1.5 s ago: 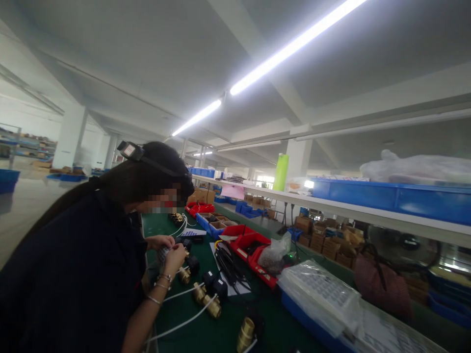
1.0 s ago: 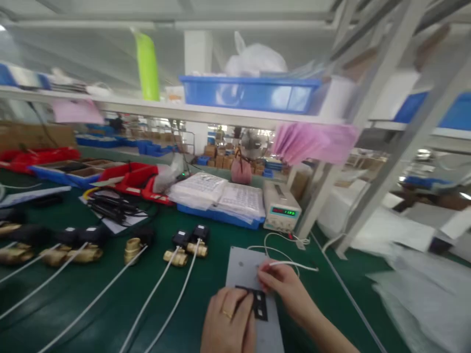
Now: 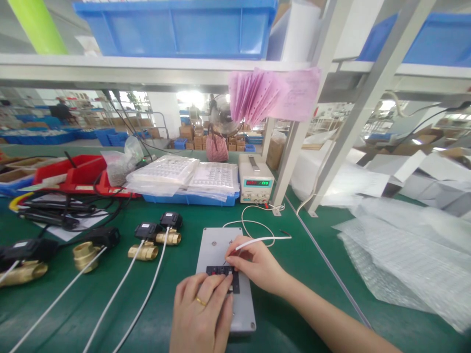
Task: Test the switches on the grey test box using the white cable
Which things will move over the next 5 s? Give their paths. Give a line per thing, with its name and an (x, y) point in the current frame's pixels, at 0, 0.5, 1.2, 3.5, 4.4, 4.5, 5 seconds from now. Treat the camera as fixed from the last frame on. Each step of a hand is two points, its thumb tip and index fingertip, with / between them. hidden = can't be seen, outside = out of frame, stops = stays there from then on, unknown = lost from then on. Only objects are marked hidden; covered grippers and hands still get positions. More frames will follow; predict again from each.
short white cable with stripped wire ends: (258, 239) (261, 242) (260, 239) (270, 260) stops
left hand: (223, 296)/(232, 279) (223, 293)/(233, 280) (220, 291)/(231, 280) (209, 298)/(216, 310) (216, 295)/(225, 306) (215, 295)/(224, 313) (220, 289)/(222, 312)
right hand: (228, 259)/(227, 263) (225, 259)/(228, 270) (225, 256)/(227, 262) (223, 309)/(231, 298) (228, 295)/(232, 291) (227, 295)/(233, 292) (229, 289)/(232, 289)

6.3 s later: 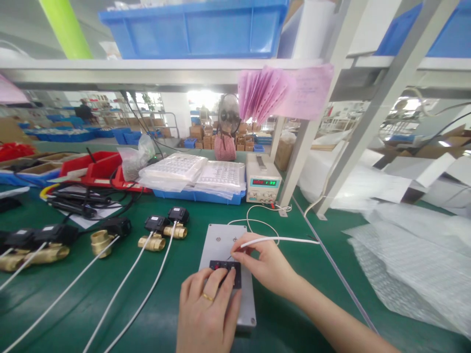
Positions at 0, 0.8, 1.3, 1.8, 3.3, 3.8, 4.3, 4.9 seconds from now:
short white cable with stripped wire ends: (271, 238) (270, 241) (271, 241) (268, 232) (297, 255) (313, 259) (309, 256) (308, 272)
left hand: (229, 289)/(235, 274) (232, 279)/(238, 274) (231, 279)/(237, 275) (204, 269)/(207, 264) (215, 288)/(222, 297) (219, 290)/(226, 286) (222, 288)/(227, 286) (220, 287)/(218, 314)
right hand: (234, 253)/(232, 259) (233, 256)/(229, 260) (234, 256)/(231, 261) (234, 249)/(236, 249) (242, 284)/(250, 290) (244, 286)/(252, 282) (243, 285)/(250, 282) (242, 281)/(244, 296)

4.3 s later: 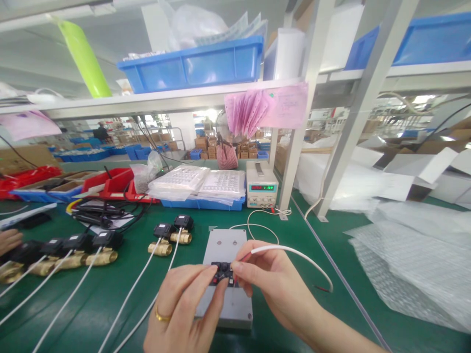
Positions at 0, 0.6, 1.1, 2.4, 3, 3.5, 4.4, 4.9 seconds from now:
short white cable with stripped wire ends: (286, 248) (285, 262) (285, 263) (284, 262) (283, 263) (283, 265) (292, 266) (286, 263)
left hand: (215, 278)/(217, 274) (213, 277)/(212, 299) (209, 282)/(215, 278) (205, 285)/(215, 281) (210, 283)/(216, 277) (207, 275)/(207, 288) (206, 278)/(208, 291) (208, 289)/(221, 283)
right hand: (227, 271)/(236, 271) (228, 269)/(229, 279) (228, 276)/(235, 276) (227, 269)/(233, 273) (222, 270)/(233, 276) (227, 269)/(234, 276) (229, 270)/(238, 274) (227, 275)/(235, 278)

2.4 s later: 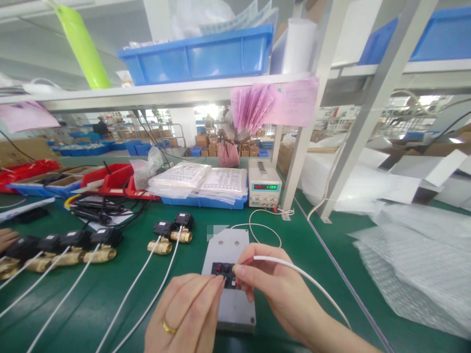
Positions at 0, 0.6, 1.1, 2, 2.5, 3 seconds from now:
short white cable with stripped wire ends: (293, 267) (292, 269) (293, 271) (302, 272) (296, 268) (299, 268)
left hand: (208, 289)/(219, 285) (213, 287)/(220, 281) (210, 279)/(210, 292) (209, 282)/(211, 296) (211, 294)/(225, 288) (208, 282)/(204, 286)

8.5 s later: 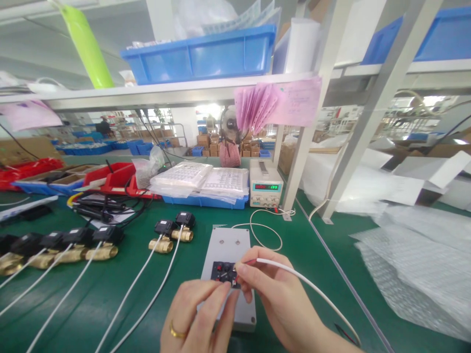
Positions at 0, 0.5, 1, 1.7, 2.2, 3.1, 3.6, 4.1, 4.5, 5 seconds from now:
short white cable with stripped wire ends: (296, 273) (292, 276) (298, 270) (291, 278) (292, 275) (287, 273) (276, 270) (259, 244) (277, 243) (277, 249)
right hand: (233, 266)/(242, 277) (227, 267)/(236, 280) (234, 263)/(239, 273) (229, 281)/(237, 287) (226, 271)/(234, 280) (224, 271)/(231, 283) (225, 271)/(233, 277) (222, 259)/(229, 264) (229, 250)/(233, 256) (233, 249)/(234, 256)

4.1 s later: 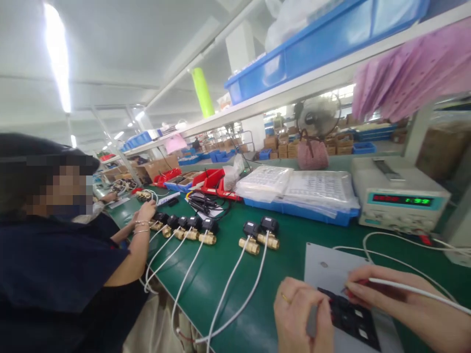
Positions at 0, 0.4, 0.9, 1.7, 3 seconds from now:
short white cable with stripped wire ends: (421, 291) outside outside outside outside
left hand: (319, 304)/(330, 307) (341, 321)/(362, 321) (348, 327)/(366, 312) (356, 326)/(361, 311) (355, 324)/(365, 316)
right hand: (340, 287)/(348, 296) (353, 279)/(358, 289) (360, 280)/(361, 290) (352, 286)/(358, 291) (351, 289)/(357, 296)

